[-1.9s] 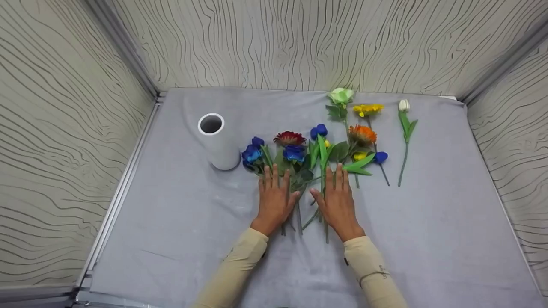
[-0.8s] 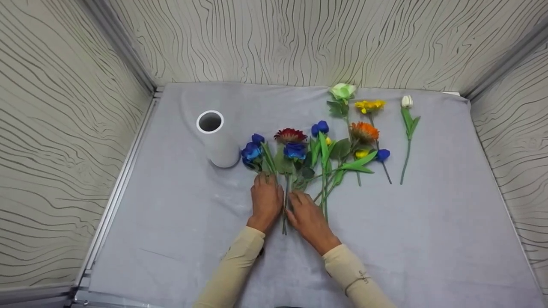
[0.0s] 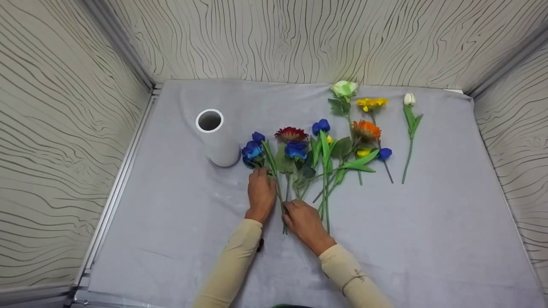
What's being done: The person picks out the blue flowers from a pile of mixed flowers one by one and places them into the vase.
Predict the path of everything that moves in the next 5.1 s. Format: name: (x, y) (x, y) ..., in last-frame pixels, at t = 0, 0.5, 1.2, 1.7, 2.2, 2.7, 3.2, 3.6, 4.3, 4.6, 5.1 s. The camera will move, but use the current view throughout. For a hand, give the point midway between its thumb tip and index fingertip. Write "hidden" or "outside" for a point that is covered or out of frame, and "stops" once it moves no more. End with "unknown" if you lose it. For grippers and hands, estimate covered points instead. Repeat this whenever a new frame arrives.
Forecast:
blue tulip: (270, 157) (271, 156) (273, 155) (273, 156) (268, 154) (266, 149) (261, 142) (253, 137) (220, 127) (213, 125) (203, 121)
left hand: (278, 180) (285, 184) (285, 183) (282, 184) (280, 174) (278, 170) (273, 162) (267, 158) (237, 147) (228, 144) (218, 139)
right hand: (290, 216) (290, 220) (294, 219) (289, 216) (285, 216) (285, 213) (279, 210) (271, 205) (265, 177) (255, 166) (245, 154)

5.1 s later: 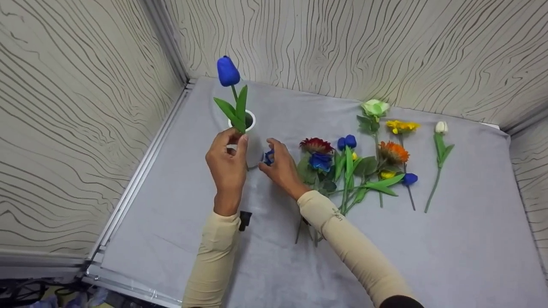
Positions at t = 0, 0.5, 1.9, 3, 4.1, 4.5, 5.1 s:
blue tulip: (240, 121) (233, 115) (236, 99) (239, 98) (235, 110) stops
left hand: (250, 140) (244, 132) (245, 113) (249, 112) (251, 125) (249, 127) (244, 128)
right hand: (270, 159) (263, 151) (250, 137) (254, 138) stops

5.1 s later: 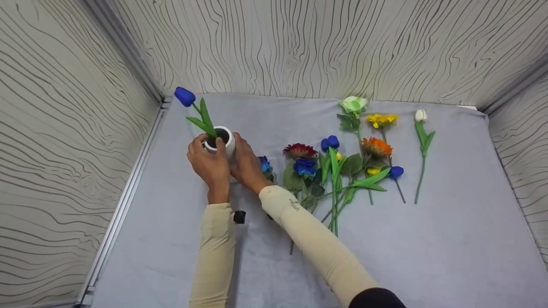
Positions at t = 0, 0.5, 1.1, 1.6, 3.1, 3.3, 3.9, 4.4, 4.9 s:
blue rose: (265, 166) (265, 166) (265, 166) (265, 166) (263, 170) (263, 168) (265, 159) (265, 154) (262, 149)
left hand: (221, 146) (218, 147) (234, 162) (258, 172) (279, 190) (278, 189) (276, 183) (274, 178) (272, 174)

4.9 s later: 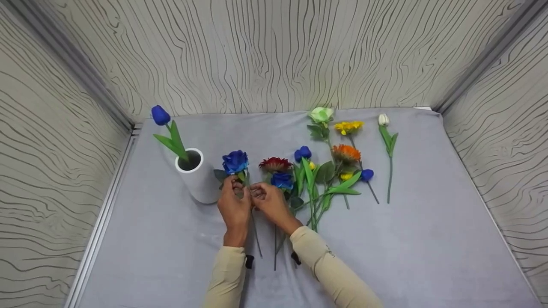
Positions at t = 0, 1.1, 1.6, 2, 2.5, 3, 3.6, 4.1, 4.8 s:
blue rose: (236, 167) (246, 145) (251, 134) (262, 144) (263, 150) (260, 140) (232, 145) (208, 136) (191, 134)
left hand: (249, 190) (213, 195) (203, 196) (199, 189) (203, 182) stops
right hand: (255, 200) (253, 180) (252, 159) (258, 158) (252, 157) (242, 153) (228, 156) (212, 154) (202, 156)

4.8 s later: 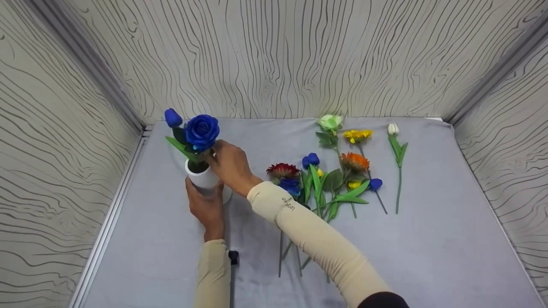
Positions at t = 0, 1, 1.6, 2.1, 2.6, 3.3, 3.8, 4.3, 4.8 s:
blue rose: (201, 137) (184, 162) (187, 173) (192, 174) stops
left hand: (212, 185) (210, 186) (212, 187) (214, 189) (214, 187) (214, 191) (224, 204) (252, 208) (280, 215)
right hand: (212, 159) (212, 166) (213, 170) (213, 170) (217, 174) (230, 183) (257, 187) (292, 189) (308, 193)

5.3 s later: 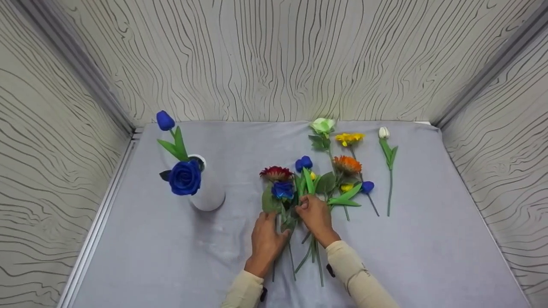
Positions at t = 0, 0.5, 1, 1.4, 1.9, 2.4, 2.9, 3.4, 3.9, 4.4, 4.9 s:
blue tulip: (311, 189) (311, 189) (311, 189) (310, 190) (307, 189) (301, 180) (297, 178) (299, 176) (295, 172) (273, 172) (265, 160)
left hand: (290, 228) (290, 235) (287, 239) (287, 239) (288, 237) (302, 230) (297, 227) (289, 227) (276, 224) (252, 218) (229, 214)
right hand: (304, 210) (302, 214) (306, 215) (312, 209) (314, 210) (304, 204) (304, 194) (304, 187) (300, 181) (293, 172) (287, 160)

